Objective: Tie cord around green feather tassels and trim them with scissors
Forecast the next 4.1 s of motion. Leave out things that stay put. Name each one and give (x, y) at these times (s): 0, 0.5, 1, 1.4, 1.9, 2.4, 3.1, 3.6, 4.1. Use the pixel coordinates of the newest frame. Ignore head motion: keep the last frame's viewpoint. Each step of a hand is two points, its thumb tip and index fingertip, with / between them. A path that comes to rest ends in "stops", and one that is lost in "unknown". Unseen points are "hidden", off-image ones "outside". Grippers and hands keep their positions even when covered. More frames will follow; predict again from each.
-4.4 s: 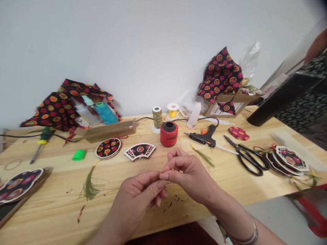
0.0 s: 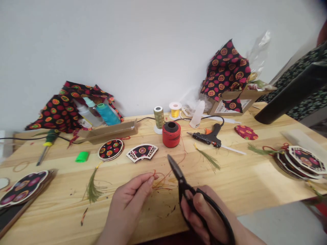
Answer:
black-handled scissors: (190, 196) (250, 162) (250, 166) stops
piece of thin red cord: (157, 177) (153, 178) (153, 179) (152, 183) (145, 182) (136, 187) (142, 172) (146, 179) (160, 202)
left hand: (154, 181)/(155, 177) (146, 175)/(146, 172) (147, 178)/(149, 176) (152, 187)/(157, 179) (142, 184)/(143, 183) (130, 180)/(130, 177) (103, 175)/(105, 178) (94, 188)/(107, 185) (150, 186)/(159, 174)
right hand: (194, 192)/(186, 218) (244, 160)/(257, 178) (198, 166)/(195, 172) (150, 184)/(149, 179) (154, 169)/(142, 162) (137, 194)/(138, 196) (166, 165)/(169, 170) (176, 166)/(179, 173) (166, 197)/(164, 210)

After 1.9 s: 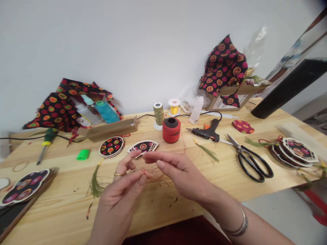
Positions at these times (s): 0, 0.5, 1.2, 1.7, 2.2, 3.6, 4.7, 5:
piece of thin red cord: (149, 174) (141, 178) (145, 165) (150, 172) (164, 192) (169, 176) (165, 201) (164, 184)
left hand: (146, 176)/(147, 175) (134, 173)/(135, 170) (108, 169)/(110, 172) (100, 182)/(112, 178) (154, 178)/(162, 167) (164, 178)/(165, 179) (146, 168)/(162, 188) (162, 178)/(163, 168)
right hand: (157, 162)/(145, 155) (142, 185)/(143, 187) (168, 158)/(171, 163) (178, 159)/(181, 166) (170, 188)/(168, 199) (181, 153)/(170, 153) (161, 181)/(163, 183) (166, 174)/(165, 177)

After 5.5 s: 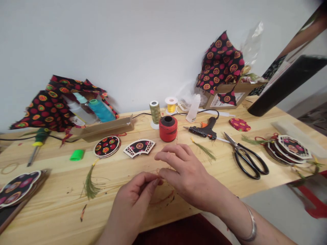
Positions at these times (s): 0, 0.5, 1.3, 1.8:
piece of thin red cord: (160, 181) (158, 174) (143, 162) (146, 167)
left hand: (159, 179)/(162, 180) (159, 176)/(159, 178) (141, 178)/(143, 177) (136, 174)/(139, 176)
right hand: (163, 174)/(165, 178) (168, 165)/(167, 168) (171, 73)/(169, 81) (184, 141)/(180, 150)

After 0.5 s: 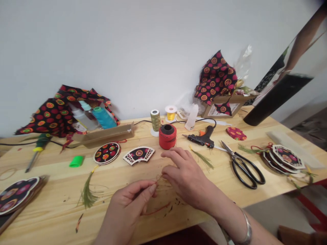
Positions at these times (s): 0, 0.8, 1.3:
piece of thin red cord: (157, 182) (143, 170) (146, 175)
left hand: (159, 184)/(158, 186) (141, 185)/(143, 185) (136, 181)/(138, 184)
right hand: (167, 172)/(166, 175) (172, 88)/(170, 94) (183, 150)/(179, 158)

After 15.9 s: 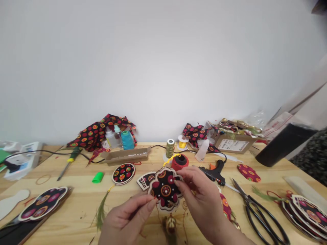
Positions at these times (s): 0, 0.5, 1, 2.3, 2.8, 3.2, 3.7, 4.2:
piece of thin red cord: (158, 212) (161, 208) (154, 198) hidden hidden hidden hidden hidden
flower-shaped ornament with bell and tassel: (167, 190) (177, 192) (170, 199) (171, 200) (171, 204) (193, 189) (172, 198) (167, 194)
left hand: (156, 201)/(157, 200) (159, 205)/(160, 208) (153, 196)/(154, 193) (159, 223)/(169, 213) unknown

